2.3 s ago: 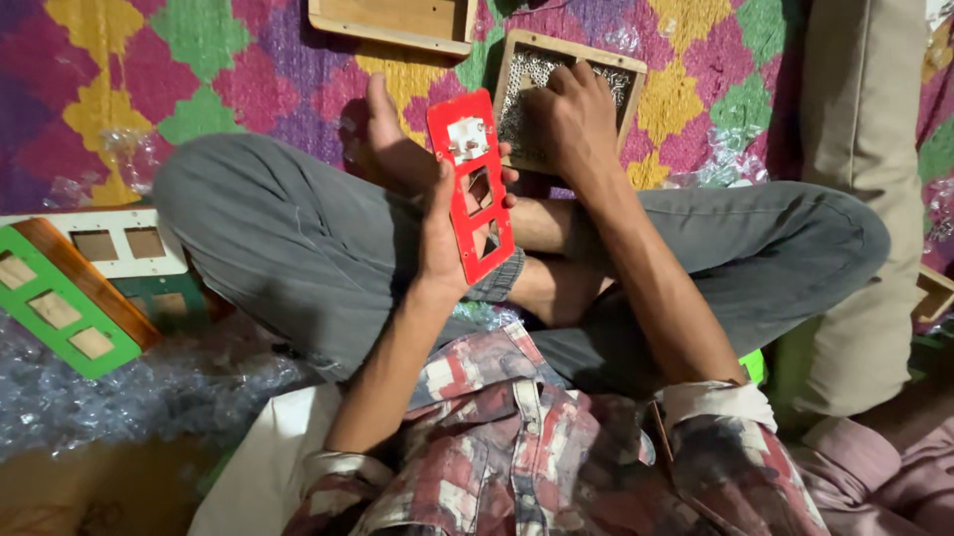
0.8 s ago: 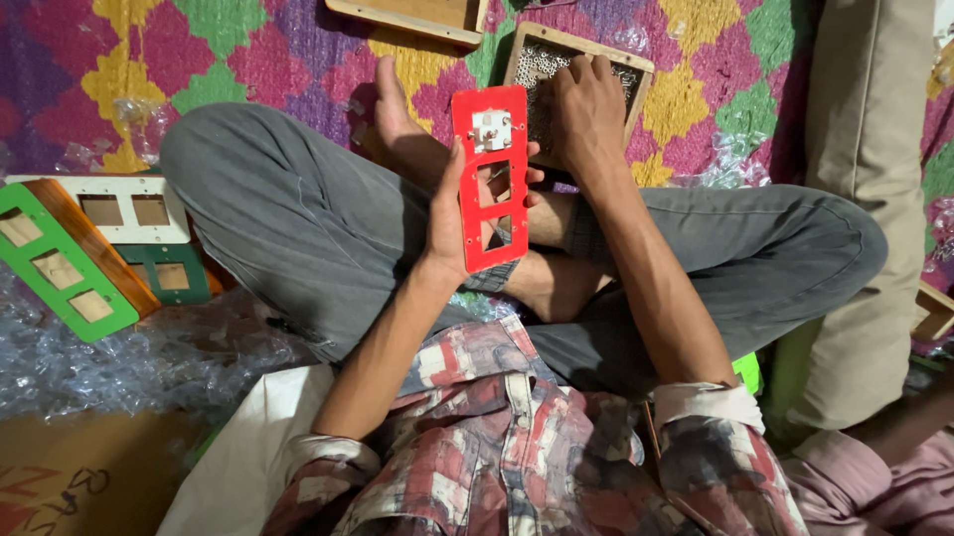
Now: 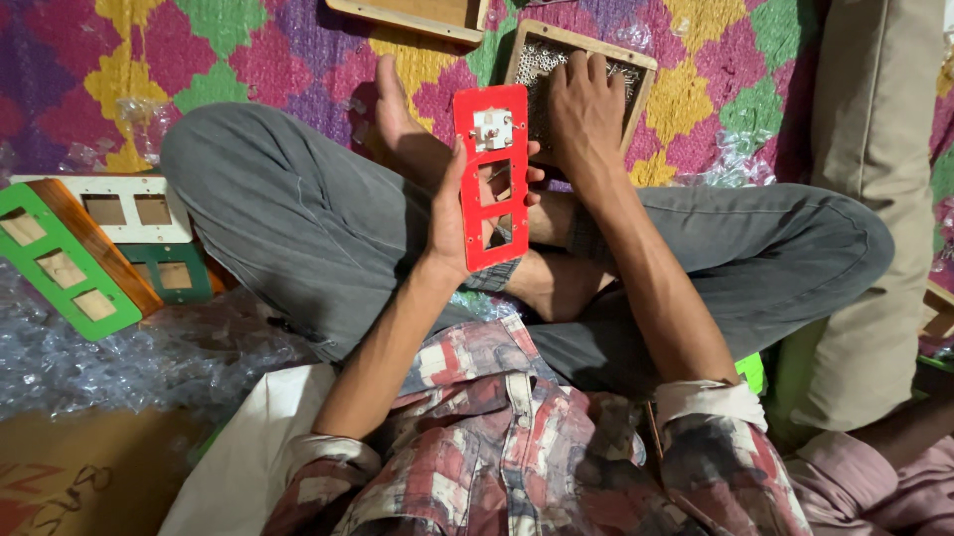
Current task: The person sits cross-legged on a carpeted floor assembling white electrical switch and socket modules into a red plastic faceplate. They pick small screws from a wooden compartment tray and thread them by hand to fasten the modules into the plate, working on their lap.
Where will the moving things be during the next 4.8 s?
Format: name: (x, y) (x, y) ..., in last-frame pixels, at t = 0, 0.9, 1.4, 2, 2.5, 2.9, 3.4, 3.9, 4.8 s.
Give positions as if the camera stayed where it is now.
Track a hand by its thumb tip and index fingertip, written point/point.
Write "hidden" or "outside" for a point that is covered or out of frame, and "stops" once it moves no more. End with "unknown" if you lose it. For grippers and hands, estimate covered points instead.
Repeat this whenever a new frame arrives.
red plastic faceplate with white socket: (493, 179) (492, 179) (493, 179) (488, 181) (508, 189) (507, 191) (517, 192) stops
left hand: (455, 142)/(520, 138) (453, 144)/(517, 137) (451, 143)/(517, 137) (450, 141)/(511, 130) (483, 147)/(533, 148) (482, 151)/(535, 148) (485, 156)/(539, 159) (484, 156)/(537, 150) (486, 159)/(542, 159)
right hand: (567, 90)/(567, 73) (568, 92)/(565, 79) (560, 85)/(563, 67) (567, 86)/(568, 73) (549, 161)/(547, 151) (546, 157)/(546, 144) (549, 159)/(552, 144) stops

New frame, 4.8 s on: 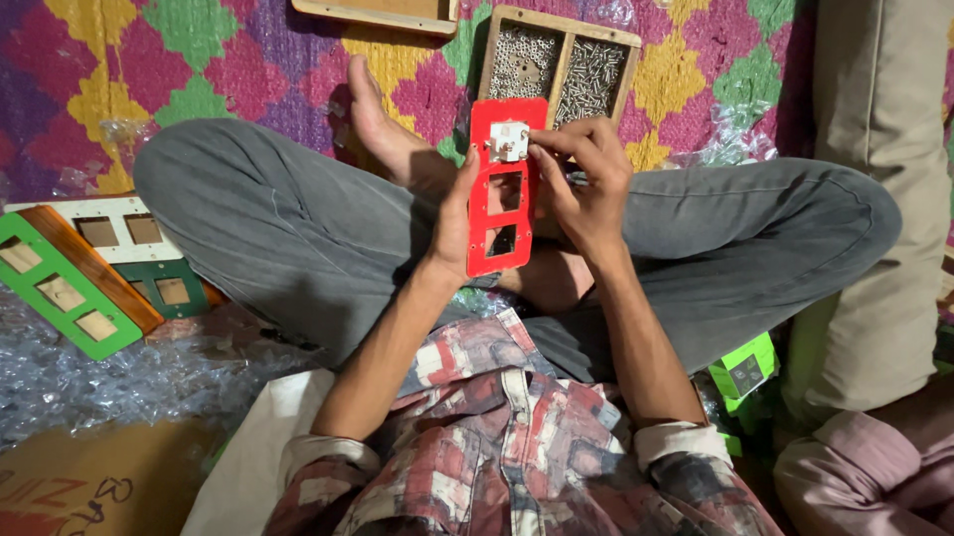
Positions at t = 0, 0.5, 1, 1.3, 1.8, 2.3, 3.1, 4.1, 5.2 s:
red plastic faceplate with white socket: (504, 188) (505, 191) (493, 188) (494, 187) (493, 188) (492, 187) (492, 187) (476, 179) (513, 167)
left hand: (467, 153)/(526, 148) (463, 153)/(523, 147) (441, 150)/(507, 136) (442, 150)/(507, 136) (441, 149)/(506, 136) (442, 151)/(510, 132) (440, 150)/(503, 136) (435, 162)/(470, 140) (466, 159)/(497, 151)
right hand: (536, 148)/(539, 132) (535, 154)/(548, 142) (522, 168)/(520, 135) (522, 171)/(521, 136) (519, 169)/(520, 136) (524, 160)/(537, 144) (524, 163)/(523, 138) (515, 173)/(529, 121) (564, 129)/(589, 82)

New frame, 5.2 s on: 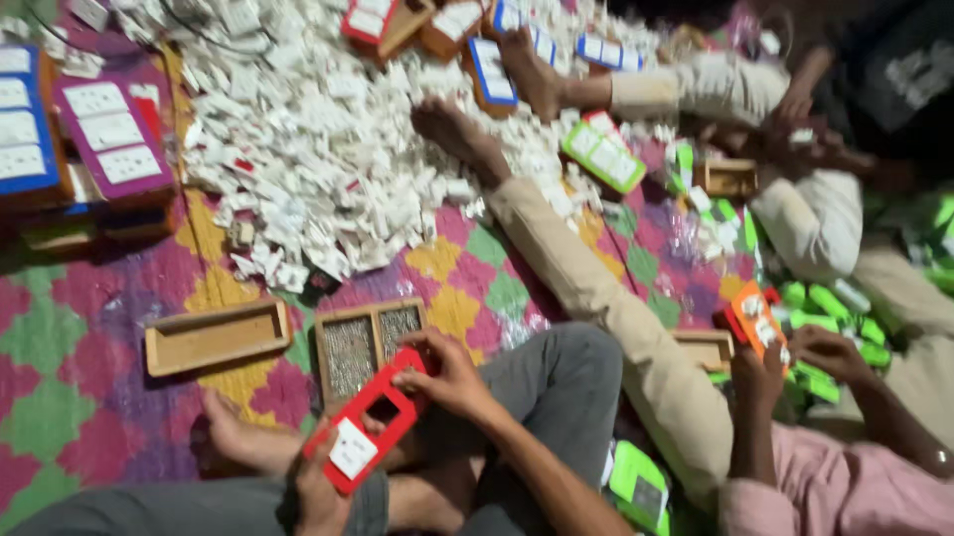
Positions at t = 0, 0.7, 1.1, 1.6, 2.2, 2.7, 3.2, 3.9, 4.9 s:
red plastic faceplate with white socket: (368, 421) (365, 411) (358, 413) (330, 403) (385, 399) (380, 393) (384, 409) (351, 409) (375, 409)
left hand: (327, 432)/(355, 413) (310, 412)/(333, 404) (306, 421)/(325, 409) (266, 419)/(296, 400) (314, 408)/(327, 399) (317, 412)/(328, 398) (319, 429)/(333, 414) (285, 430)/(307, 412) (310, 429)/(327, 405)
right hand: (393, 377)/(398, 340) (395, 374)/(404, 334) (384, 376)/(394, 341) (345, 453)/(351, 437) (313, 436)/(309, 412) (349, 431)/(341, 411) (337, 433)/(325, 412) (323, 458)/(309, 421) (413, 384)/(404, 382)

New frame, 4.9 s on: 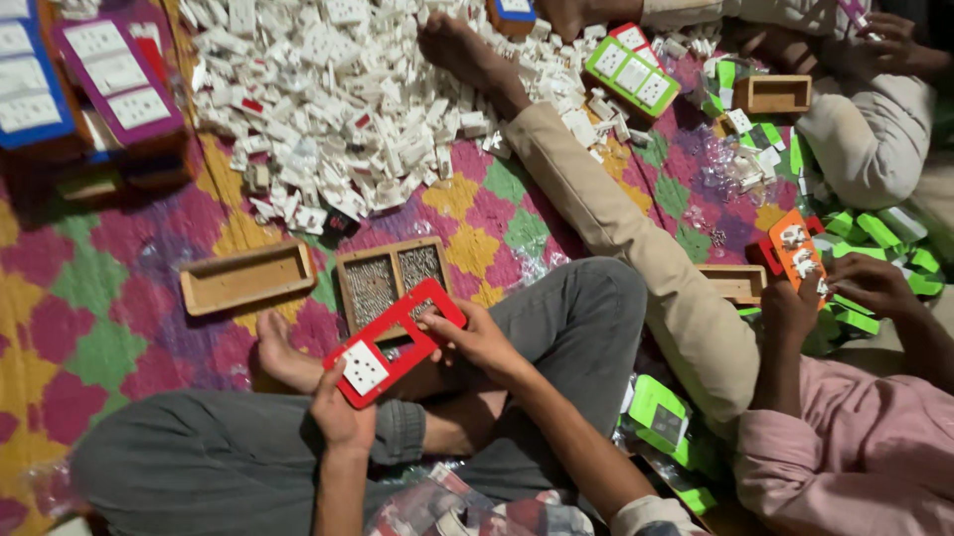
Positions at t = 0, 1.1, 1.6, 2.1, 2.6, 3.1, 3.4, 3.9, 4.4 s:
red plastic faceplate with white socket: (395, 342) (394, 344) (395, 346) (395, 347) (374, 342) (369, 330) (373, 332) (382, 335) (383, 338)
narrow white switch module: hidden hidden hidden hidden (343, 288) (385, 351) (401, 346) (372, 342) (387, 343)
left hand: (336, 361)/(351, 340) (358, 353)/(372, 346) (364, 353)/(381, 349) (367, 353)/(381, 348) (350, 355)/(354, 343) (334, 353)/(341, 341) (355, 353)/(356, 343) (361, 354)/(368, 343) (375, 354)/(371, 344)
right hand: (428, 318)/(421, 317) (411, 287)/(408, 271) (344, 222)/(339, 196) (307, 204)/(302, 181) (362, 287)/(372, 296) (403, 351)/(407, 354) (407, 354)/(409, 336) (381, 354)/(388, 319) (384, 357)/(387, 333)

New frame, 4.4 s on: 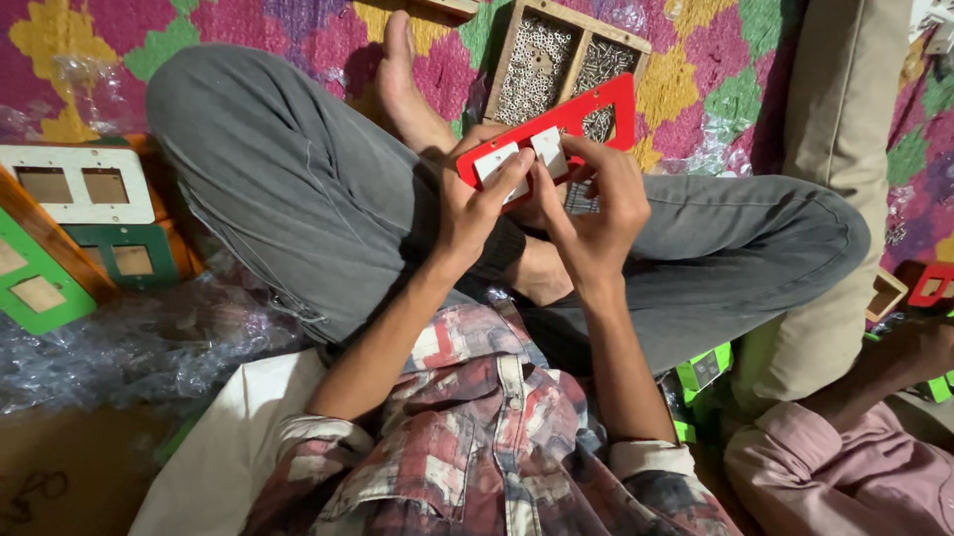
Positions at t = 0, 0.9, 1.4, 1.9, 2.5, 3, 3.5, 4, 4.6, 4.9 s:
narrow white switch module: (549, 152) (529, 154) (528, 157) (532, 162) (530, 160) (531, 157) (532, 149) stops
right hand: (540, 168)/(567, 142) (542, 185)/(555, 171) (612, 113)/(618, 99) (597, 111)/(601, 109) (614, 101)/(610, 85) (668, 85)/(671, 80) (549, 156)/(553, 143) (547, 160)/(552, 143) (547, 162)/(557, 146) (546, 161)/(558, 150)

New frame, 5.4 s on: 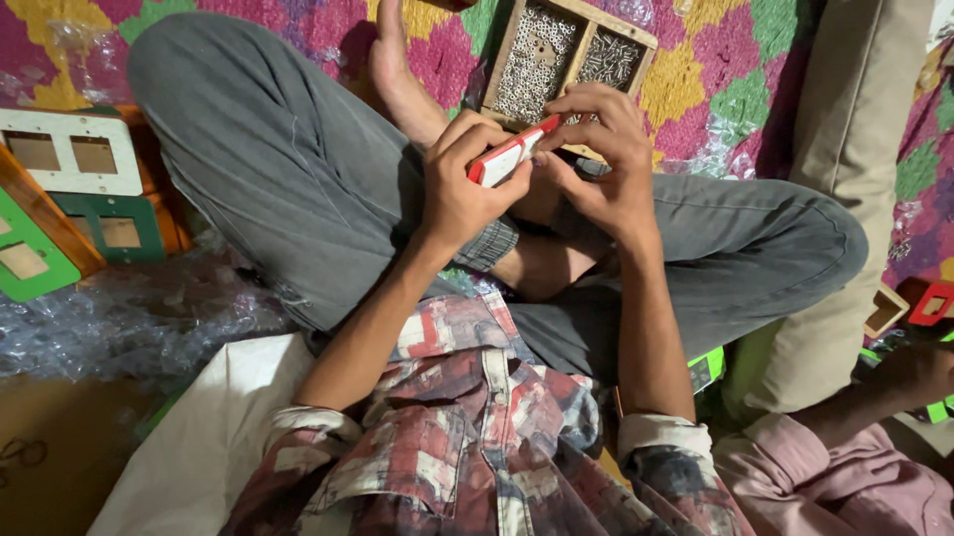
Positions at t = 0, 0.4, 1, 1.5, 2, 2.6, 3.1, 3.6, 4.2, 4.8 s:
red plastic faceplate with white socket: (525, 141) (524, 142) (529, 145) (527, 146) (536, 129) (570, 126) (533, 85) (484, 60) (480, 71) (482, 77)
narrow white switch module: (528, 144) (527, 145) (531, 147) (527, 148) (522, 141) (540, 137) (517, 95) (482, 83) (480, 88) (483, 97)
left hand: (527, 158)/(512, 144) (527, 157)/(510, 146) (526, 160)/(513, 149) (522, 161)/(510, 149) (519, 150)/(495, 129) (549, 174)/(536, 104) (527, 140)/(498, 77) (455, 92)/(489, 76) (450, 89)/(497, 79) (452, 95)/(502, 84)
right hand: (538, 159)/(549, 144) (542, 161)/(546, 144) (544, 162)/(547, 143) (536, 157)/(544, 141) (566, 119)/(608, 81) (637, 106)/(619, 118) (631, 82)/(594, 77) (538, 86)/(540, 69) (548, 77)/(548, 66) (551, 77)/(566, 68)

